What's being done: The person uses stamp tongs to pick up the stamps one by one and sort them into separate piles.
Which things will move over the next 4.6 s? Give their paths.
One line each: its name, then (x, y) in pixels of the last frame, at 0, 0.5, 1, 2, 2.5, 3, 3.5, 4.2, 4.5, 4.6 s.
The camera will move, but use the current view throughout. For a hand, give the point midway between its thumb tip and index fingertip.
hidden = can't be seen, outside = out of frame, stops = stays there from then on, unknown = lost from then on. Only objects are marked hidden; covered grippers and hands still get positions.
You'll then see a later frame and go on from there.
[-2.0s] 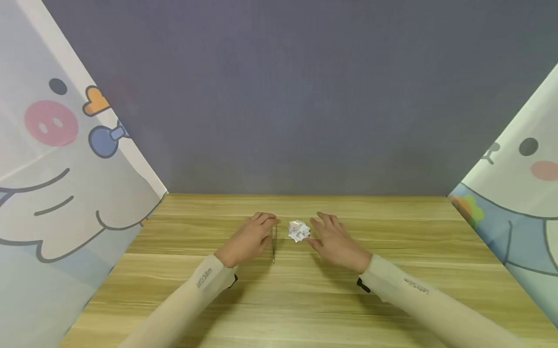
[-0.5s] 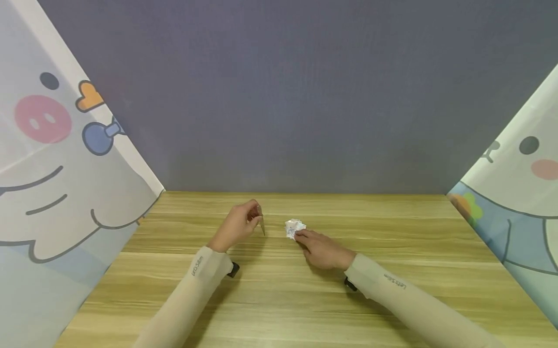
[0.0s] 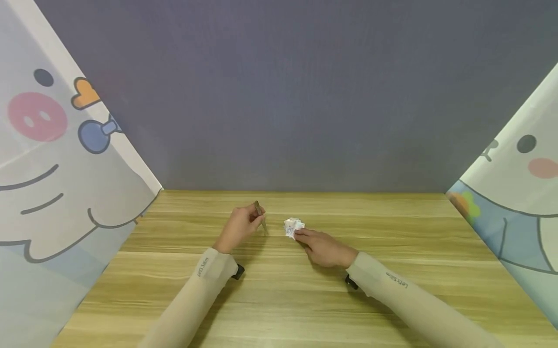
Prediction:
metal stamp tongs: (261, 215) (283, 213) (285, 211) (290, 210) (283, 208) (282, 208) (275, 206) (239, 196) (223, 199) (220, 201)
white printed stamp: hidden hidden hidden hidden (291, 224) (291, 226) (287, 222) (255, 211) (238, 215) (234, 219)
left hand: (264, 219) (285, 212) (285, 210) (292, 215) (285, 209) (284, 209) (277, 206) (239, 195) (221, 199) (218, 201)
right hand: (299, 245) (299, 245) (299, 245) (298, 246) (297, 247) (299, 238) (300, 239) (310, 240) stops

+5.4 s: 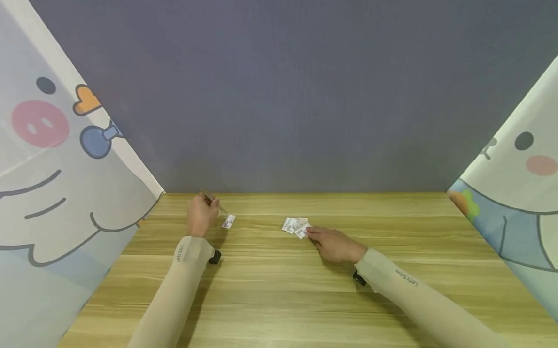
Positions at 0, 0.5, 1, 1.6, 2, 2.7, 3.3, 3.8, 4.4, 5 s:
metal stamp tongs: (214, 203) (242, 200) (276, 210) (287, 212) (286, 211) (288, 211) (289, 211) (271, 201) (245, 190) (234, 190)
white printed stamp: hidden hidden hidden hidden hidden hidden (293, 226) (283, 218) (264, 206) (255, 205)
left hand: (213, 203) (242, 200) (278, 211) (289, 214) (289, 214) (291, 213) (292, 213) (272, 200) (246, 189) (235, 188)

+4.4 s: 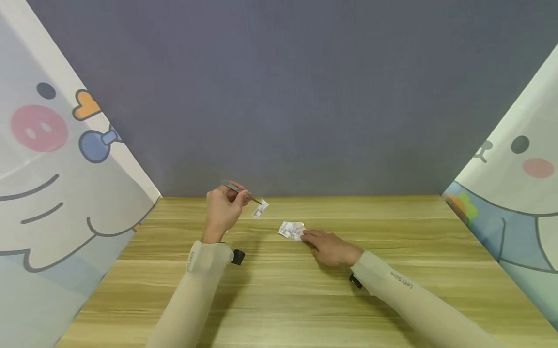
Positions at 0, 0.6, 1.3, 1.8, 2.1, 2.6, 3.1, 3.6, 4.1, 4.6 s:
metal stamp tongs: (242, 193) (232, 193) (215, 207) (212, 208) (215, 203) (234, 200) (259, 206) (277, 210) (281, 212) (282, 212)
white printed stamp: (260, 209) (251, 208) (228, 222) stops
left hand: (244, 192) (233, 191) (212, 205) (211, 208) (215, 204) (234, 201) (259, 206) (279, 210) (282, 213) (284, 213)

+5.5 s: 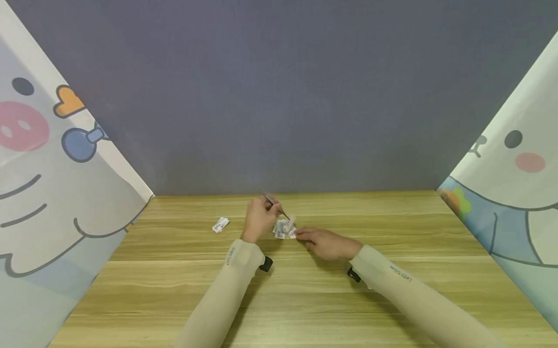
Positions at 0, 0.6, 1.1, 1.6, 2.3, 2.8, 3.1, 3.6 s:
metal stamp tongs: (277, 207) (273, 199) (277, 198) (286, 196) (315, 201) (328, 205) (330, 206) (325, 206)
cream and purple stamp: (289, 224) (288, 217) (293, 216) (301, 215) (328, 221) (338, 224) stops
white stamp with dark print: (292, 234) (294, 234) (299, 234) (307, 233) (307, 233) hidden hidden hidden
left hand: (279, 207) (276, 199) (279, 199) (288, 197) (319, 201) (330, 205) (332, 205) (326, 205)
right hand: (300, 243) (306, 241) (309, 238) (321, 229) (342, 222) (345, 228) (341, 233) (342, 236)

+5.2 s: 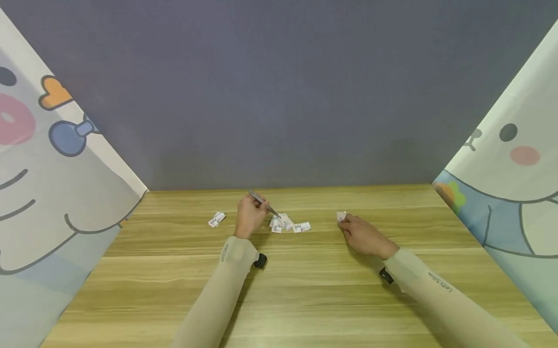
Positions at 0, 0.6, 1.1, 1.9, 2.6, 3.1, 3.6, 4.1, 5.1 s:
metal stamp tongs: (266, 206) (269, 204) (275, 206) (273, 196) (286, 191) (306, 192) (319, 197) (329, 201) (304, 197)
pale pinkish stamp: (286, 221) (288, 222) (291, 225) (291, 219) (305, 215) (323, 215) (335, 219) (340, 218) (339, 217)
left hand: (266, 204) (271, 205) (276, 206) (274, 196) (288, 192) (308, 192) (323, 197) (332, 200) (305, 196)

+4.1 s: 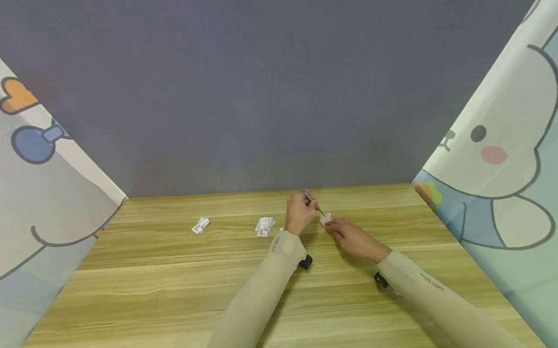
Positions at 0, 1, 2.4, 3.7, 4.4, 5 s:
metal stamp tongs: (314, 203) (289, 199) (270, 209) (251, 207) stops
left hand: (317, 202) (291, 199) (273, 210) (253, 206) (256, 207) (255, 210)

